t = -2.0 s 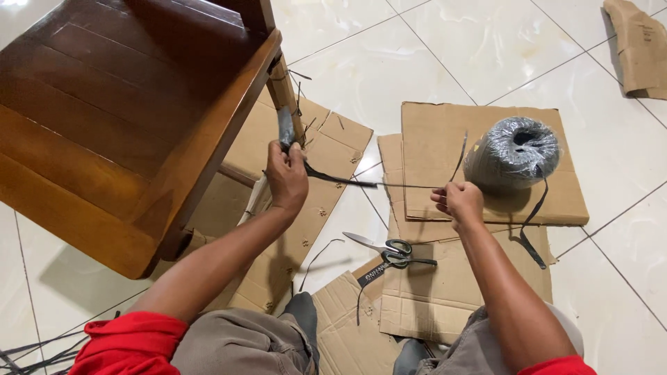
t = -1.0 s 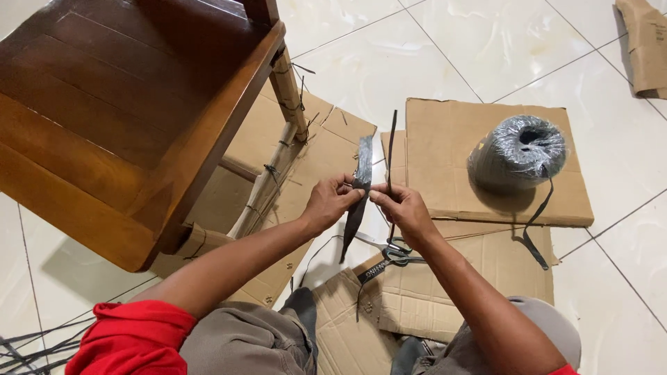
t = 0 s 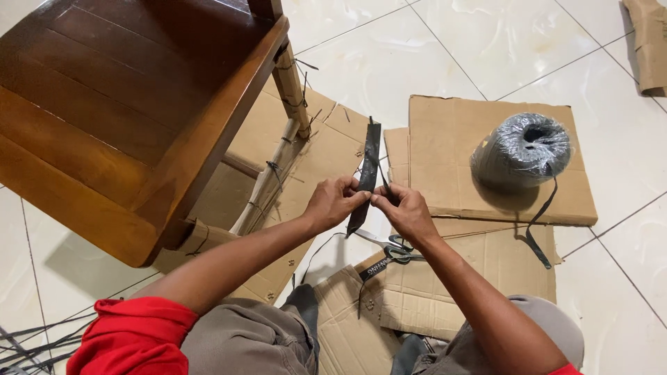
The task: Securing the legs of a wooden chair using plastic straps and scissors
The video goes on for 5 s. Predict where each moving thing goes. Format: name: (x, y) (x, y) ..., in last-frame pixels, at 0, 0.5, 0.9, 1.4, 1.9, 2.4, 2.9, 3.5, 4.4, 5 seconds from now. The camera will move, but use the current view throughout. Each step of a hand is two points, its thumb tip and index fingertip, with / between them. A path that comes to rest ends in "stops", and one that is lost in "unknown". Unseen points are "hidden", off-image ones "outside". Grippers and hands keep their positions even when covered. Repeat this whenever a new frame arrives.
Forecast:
wide dark plastic strap: (368, 179) (363, 176) (302, 123) (336, 151) (367, 180) (366, 186) (366, 187) (297, 142) (367, 178) (369, 185)
bundle of thin black plastic strips: (388, 190) (407, 191) (451, 188) (454, 192) (397, 191) (395, 194) (391, 196) (459, 186) (393, 192) (393, 195)
left hand: (366, 197)/(360, 199) (361, 185)/(364, 188) (307, 137)/(310, 141) (333, 168)/(332, 167) (369, 189)/(365, 187) (364, 194)/(362, 194) (366, 200)/(361, 200) (301, 150)/(299, 148) (365, 190)/(364, 187) (364, 196)/(361, 195)
right hand: (370, 199)/(372, 199) (401, 187)/(398, 187) (446, 184)/(444, 184) (449, 177)/(455, 177) (384, 183)/(378, 183) (370, 197)/(371, 194) (373, 199)/(371, 198) (465, 171)/(462, 172) (374, 184)/(376, 186) (369, 196)/(370, 195)

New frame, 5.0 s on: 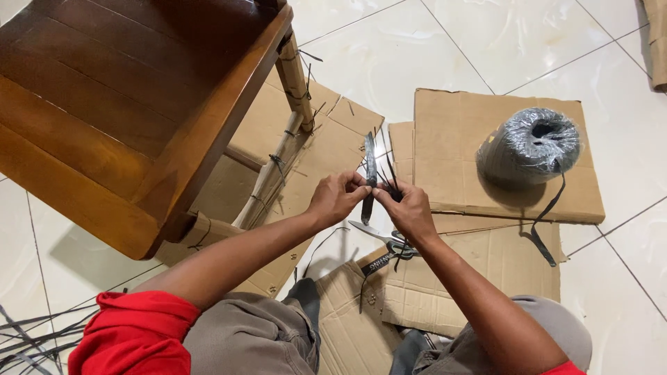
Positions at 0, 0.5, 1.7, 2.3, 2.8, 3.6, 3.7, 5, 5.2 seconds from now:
wide dark plastic strap: (371, 181) (371, 185) (347, 159) (366, 181) (366, 182) (304, 142) (299, 134) hidden hidden
bundle of thin black plastic strips: (395, 192) (401, 190) (423, 181) (387, 191) (385, 191) (438, 195) (444, 195) (308, 193) (265, 190)
left hand: (366, 192)/(363, 191) (371, 189)/(369, 187) (348, 178)/(346, 176) (362, 192)/(363, 188) (361, 194)/(362, 192) (310, 143)/(310, 139) (302, 136)/(300, 135) (345, 181)/(346, 192) (315, 181)/(323, 187)
right hand: (371, 192)/(372, 192) (390, 188)/(388, 188) (415, 175)/(413, 173) (370, 190)/(372, 187) (368, 195)/(370, 196) (434, 187)/(431, 191) (444, 187)/(439, 190) (338, 180)/(329, 186) (308, 204)/(304, 187)

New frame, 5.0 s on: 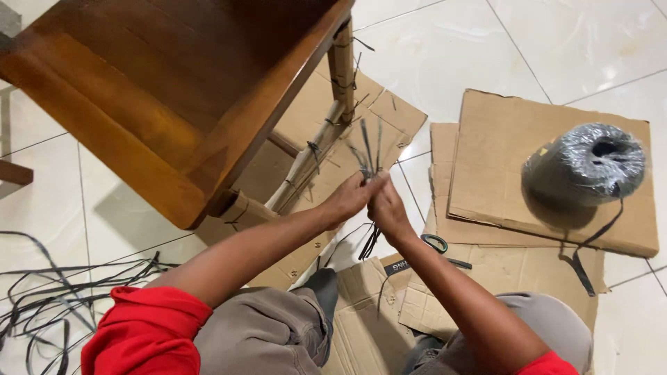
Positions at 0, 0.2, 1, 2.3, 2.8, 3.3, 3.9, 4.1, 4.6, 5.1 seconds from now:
bundle of thin black plastic strips: (373, 187) (345, 178) (203, 302) (158, 305) stops
black plastic strap: (450, 261) (450, 261) (450, 261) (450, 261) (450, 261) (430, 257) (401, 195) (402, 190) (401, 192) (399, 184)
left hand: (384, 180)/(383, 191) (354, 177)/(360, 183) (203, 286)/(208, 283) (314, 241)/(319, 237) (351, 251)/(358, 245) (340, 232)/(348, 224) (368, 159)/(374, 152) (400, 160)/(405, 154) (408, 168)/(403, 161) (397, 172)/(397, 165)
right hand: (377, 178)/(366, 183) (344, 199)/(340, 181) (270, 281)/(279, 283) (413, 237)/(414, 230) (426, 257)/(423, 244) (403, 263)/(397, 253) (399, 172)/(401, 179) (408, 177)/(404, 187) (402, 182)/(405, 184) (401, 177)/(395, 187)

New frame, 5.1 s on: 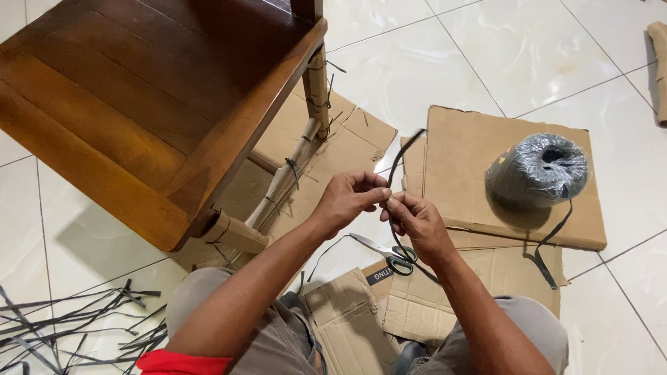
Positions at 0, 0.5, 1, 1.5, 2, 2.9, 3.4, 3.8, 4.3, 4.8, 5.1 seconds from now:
black plastic strap: (390, 206) (378, 199) (383, 200) (375, 207) (374, 209) (373, 199) (370, 210) (375, 205) (374, 202) (378, 215) (380, 216)
left hand: (387, 194)/(386, 186) (381, 203)/(382, 195) (386, 205)/(384, 185) (381, 203)/(382, 192) (383, 192)/(381, 182) (390, 200)/(380, 195) (383, 195)/(373, 191) (382, 197)/(371, 192) (376, 192)/(368, 186) (379, 209)/(374, 200) (379, 207)/(376, 201)
right hand: (391, 199)/(386, 208) (395, 196)/(390, 191) (389, 197)/(389, 200) (378, 211)/(377, 211) (383, 208)/(378, 211) (387, 202)/(381, 205) (374, 208)/(373, 201) (382, 204)/(380, 203) (386, 201)/(383, 207) (384, 200)/(382, 197) (391, 196)/(389, 198)

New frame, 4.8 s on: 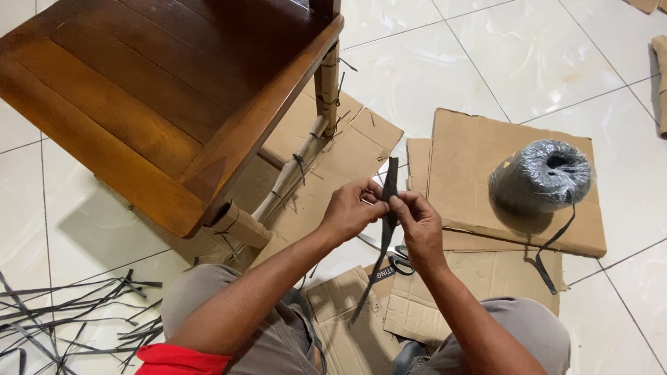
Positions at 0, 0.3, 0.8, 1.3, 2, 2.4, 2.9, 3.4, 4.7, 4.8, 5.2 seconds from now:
black plastic strap: (389, 214) (391, 214) (389, 207) (370, 199) (366, 203) (382, 215) (389, 216) (386, 217) (379, 214) (378, 214) (381, 207)
left hand: (387, 208)/(382, 199) (386, 207)/(383, 200) (386, 191)/(383, 187) (360, 170)/(362, 172) (369, 174)/(369, 176) (389, 202)/(387, 196) (389, 201)/(385, 201) (388, 199)/(384, 197) (384, 206)/(381, 200) stops
right hand: (392, 199)/(390, 197) (399, 195)/(397, 197) (398, 200)/(393, 203) (370, 214)/(370, 218) (373, 214)/(371, 213) (403, 196)/(399, 196) (404, 194)/(401, 196) (399, 195)/(396, 198) (393, 204)/(390, 204) stops

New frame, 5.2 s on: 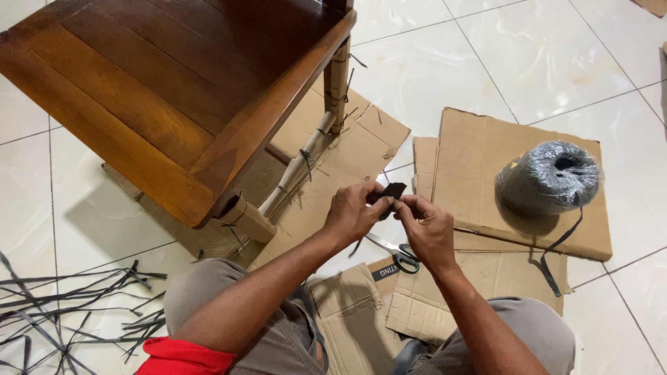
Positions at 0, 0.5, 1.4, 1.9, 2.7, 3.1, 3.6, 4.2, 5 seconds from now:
black plastic strap: (386, 204) (388, 196) (337, 198) (328, 184) (380, 203) (382, 204) (383, 202) (355, 155) (340, 181)
few thin black plastic strands: hidden hidden (496, 196) (500, 218) (415, 204) (417, 206) (412, 213) (443, 198) (476, 200)
left hand: (389, 202)/(386, 202) (391, 201)/(385, 201) (322, 206)/(322, 204) (314, 188)/(315, 188) (383, 205)/(381, 198) (384, 205)/(382, 200) (382, 204)/(381, 202) (359, 161)/(361, 165) (330, 190)/(330, 190)
right hand: (396, 204)/(394, 202) (402, 201)/(398, 199) (540, 186)/(534, 183) (560, 178)/(551, 177) (388, 205)/(387, 199) (391, 202)/(389, 202) (392, 207)/(391, 205) (434, 195)/(430, 198) (486, 179)/(495, 181)

